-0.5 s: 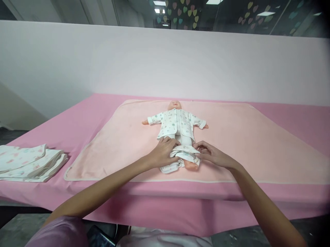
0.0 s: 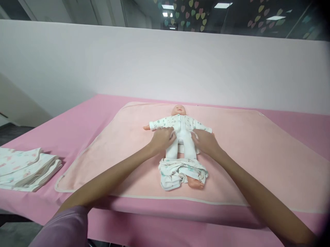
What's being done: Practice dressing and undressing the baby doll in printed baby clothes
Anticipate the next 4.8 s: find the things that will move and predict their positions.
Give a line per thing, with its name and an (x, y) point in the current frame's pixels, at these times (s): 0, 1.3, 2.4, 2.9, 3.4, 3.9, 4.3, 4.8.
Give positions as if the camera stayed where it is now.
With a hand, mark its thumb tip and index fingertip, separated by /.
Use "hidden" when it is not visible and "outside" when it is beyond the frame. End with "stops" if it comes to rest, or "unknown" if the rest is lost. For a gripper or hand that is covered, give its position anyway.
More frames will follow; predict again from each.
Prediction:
white printed baby pants: (181, 172) (181, 175) (180, 163) (179, 155) (177, 154) (179, 154) (179, 152) (179, 150)
left hand: (174, 133)/(171, 136) (181, 168)/(180, 168) (172, 143)/(167, 142) (169, 128)/(168, 136) (169, 124)/(169, 132) (171, 121)/(168, 125) (170, 120)/(172, 127) (176, 116)/(172, 120)
right hand: (193, 133)/(196, 138) (189, 167)/(191, 170) (191, 145)/(195, 148) (193, 133)/(193, 138) (191, 128)/(188, 133) (190, 123)/(193, 128) (193, 125)/(185, 128) (189, 119)/(192, 123)

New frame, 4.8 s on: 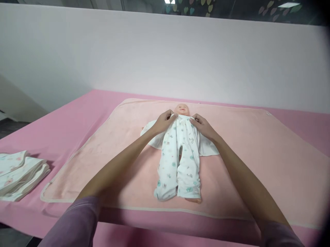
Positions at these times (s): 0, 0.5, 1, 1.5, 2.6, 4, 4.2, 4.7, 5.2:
white printed baby pants: (179, 154) (179, 149) (179, 156) (181, 153) (178, 175) stops
white printed baby shirt: (181, 128) (181, 128) (181, 128) (181, 128) (181, 128) (180, 131) (179, 134) (179, 134) (178, 128)
left hand: (177, 116)/(171, 121) (167, 172)/(163, 161) (150, 200)/(149, 200) (184, 194)/(181, 191) (164, 151)/(165, 149) (157, 147)/(160, 145) (160, 151)/(161, 149) (180, 133)/(179, 133) (181, 130)/(180, 133)
right hand: (191, 120)/(194, 124) (179, 188)/(177, 180) (181, 199)/(179, 200) (195, 199)/(201, 195) (200, 158)/(197, 157) (191, 152)/(192, 153) (192, 150)/(192, 152) (186, 129)/(186, 128) (184, 131)/(185, 130)

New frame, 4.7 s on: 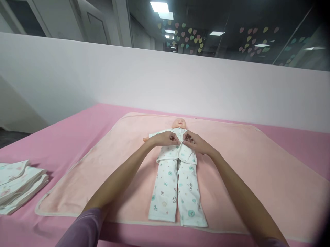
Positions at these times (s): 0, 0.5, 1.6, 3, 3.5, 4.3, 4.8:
left hand: (179, 145)/(178, 145) (180, 143)/(178, 145) (182, 143)/(180, 146) (179, 145)/(177, 146) (180, 137)/(179, 137) stops
right hand: (184, 142)/(184, 141) (183, 143)/(183, 143) (179, 145)/(186, 145) (182, 145)/(183, 144) (184, 136)/(182, 134) (182, 135)/(184, 136) (182, 136)/(180, 134)

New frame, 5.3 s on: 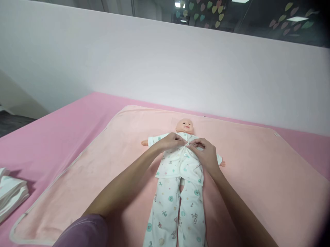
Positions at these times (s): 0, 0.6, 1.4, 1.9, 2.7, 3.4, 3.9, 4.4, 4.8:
white printed baby shirt: (181, 158) (182, 158) (182, 156) (182, 159) (182, 159) (182, 154) (182, 152) (182, 152) (185, 157)
left hand: (186, 144)/(186, 147) (188, 147)/(187, 149) (183, 135)/(186, 132) (186, 131)/(186, 135) (186, 133)/(185, 134) (173, 134)/(170, 131) (148, 142)/(154, 138) (145, 142)/(147, 137) (161, 172)/(159, 173)
right hand: (189, 145)/(191, 144) (188, 146)/(189, 146) (193, 138)/(192, 134) (188, 133)/(189, 133) (189, 135)/(189, 133) (201, 142)/(204, 138) (218, 161)/(216, 153) (220, 164)/(221, 155) (204, 184)/(203, 186)

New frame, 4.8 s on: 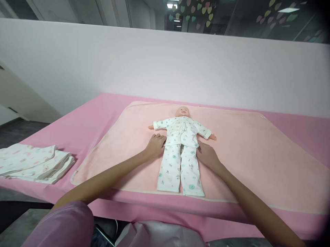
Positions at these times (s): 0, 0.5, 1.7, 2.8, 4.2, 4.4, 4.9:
white printed baby shirt: (182, 131) (181, 133) (181, 133) (181, 133) (181, 137) stops
left hand: (165, 144)/(163, 146) (168, 170)/(162, 169) (174, 161)/(173, 161) (182, 129)/(180, 132) (182, 117)/(180, 119) (183, 117)/(179, 120) (183, 116)/(182, 118)
right hand: (197, 148)/(197, 151) (197, 178)/(197, 175) (193, 151)/(192, 151) (184, 130)/(188, 131) (184, 116)/(186, 119) stops

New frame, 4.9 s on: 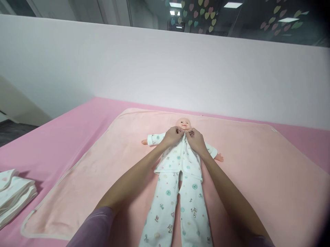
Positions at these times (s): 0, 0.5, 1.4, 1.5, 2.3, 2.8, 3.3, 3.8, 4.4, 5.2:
white printed baby pants: (178, 208) (178, 208) (180, 195) (180, 197) (180, 211) outside hidden hidden hidden (70, 158)
white printed baby shirt: (181, 154) (182, 148) stops
left hand: (185, 132)/(184, 133) (178, 174)/(177, 170) (180, 156)/(173, 151) (177, 169)/(171, 157) outside/(162, 203) outside unknown
right hand: (187, 131)/(186, 134) (190, 173)/(189, 170) (188, 159)/(195, 156) (191, 173)/(197, 164) outside/(198, 214) outside unknown

